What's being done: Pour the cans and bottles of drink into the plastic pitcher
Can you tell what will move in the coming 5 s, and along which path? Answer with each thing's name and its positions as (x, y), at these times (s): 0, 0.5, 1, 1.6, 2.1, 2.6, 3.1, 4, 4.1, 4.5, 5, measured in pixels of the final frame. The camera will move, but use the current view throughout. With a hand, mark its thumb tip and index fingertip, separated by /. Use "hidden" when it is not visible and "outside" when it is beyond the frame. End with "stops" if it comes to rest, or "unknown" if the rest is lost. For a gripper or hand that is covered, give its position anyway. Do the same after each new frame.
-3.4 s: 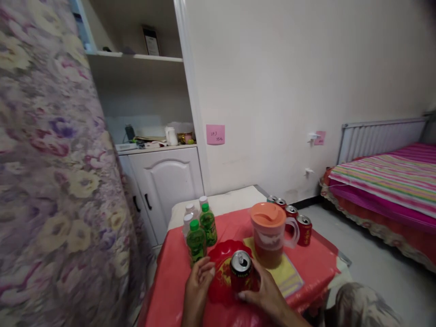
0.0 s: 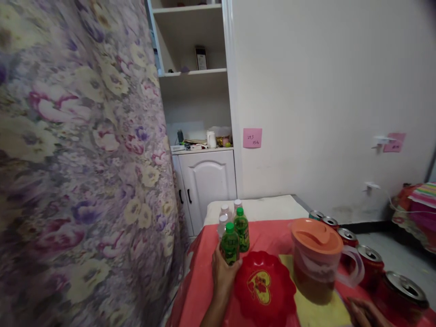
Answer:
green plastic bottle: (230, 246) (221, 246) (255, 272) (265, 280) (264, 280) (264, 278) (265, 278) (260, 268) (260, 268) (257, 263) (255, 267)
green bottle cap: (230, 227) (220, 228) (274, 262) (293, 277) (291, 275) (295, 275) (300, 278) (362, 305) (362, 306) (355, 300) (353, 304)
left hand: (238, 257)/(223, 242) (231, 255)/(219, 244) (255, 285)/(246, 257) (255, 287)/(254, 265) (264, 292)/(258, 264) (262, 287)/(257, 262) (263, 287)/(259, 263) unknown

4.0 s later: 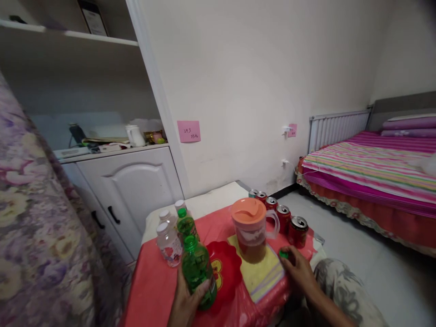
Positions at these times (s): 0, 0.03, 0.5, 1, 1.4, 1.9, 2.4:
plastic pitcher with orange lid: (249, 229) (249, 229) (249, 229) (249, 229) (246, 232) (240, 232) (223, 233)
right hand: (282, 257)/(281, 253) (282, 256)/(281, 253) (281, 257)/(278, 250) (280, 237)/(280, 229) (271, 217)/(268, 223) (266, 214)/(268, 224) (256, 201)/(265, 213)

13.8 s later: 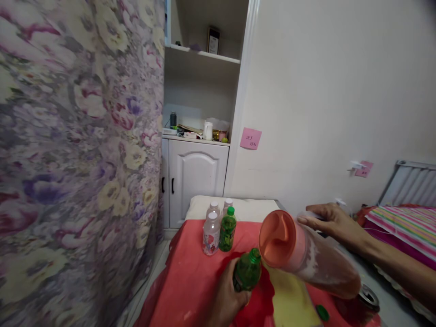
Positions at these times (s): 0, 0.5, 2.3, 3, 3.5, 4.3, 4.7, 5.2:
green bottle cap: (322, 312) (322, 312) (322, 312) (322, 312) (322, 312) (326, 312) (290, 292) (265, 252)
plastic pitcher with orange lid: (307, 254) (307, 255) hidden (296, 255) stops
left hand: (249, 298)/(249, 263) (250, 298)/(249, 263) (254, 292)/(244, 259) (248, 276)/(238, 255) (247, 275)/(237, 254) (251, 285)/(243, 258) (254, 290)/(247, 260) (258, 296)/(253, 260)

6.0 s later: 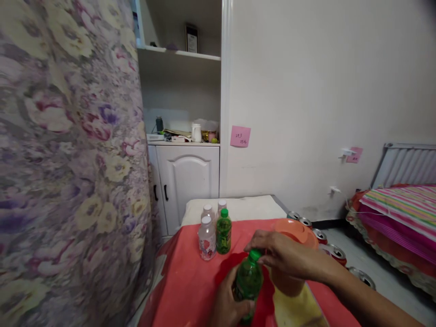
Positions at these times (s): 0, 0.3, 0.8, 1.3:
right hand: (260, 263)/(243, 257) (263, 262)/(247, 262) (249, 265)/(254, 255) (256, 261)/(245, 254)

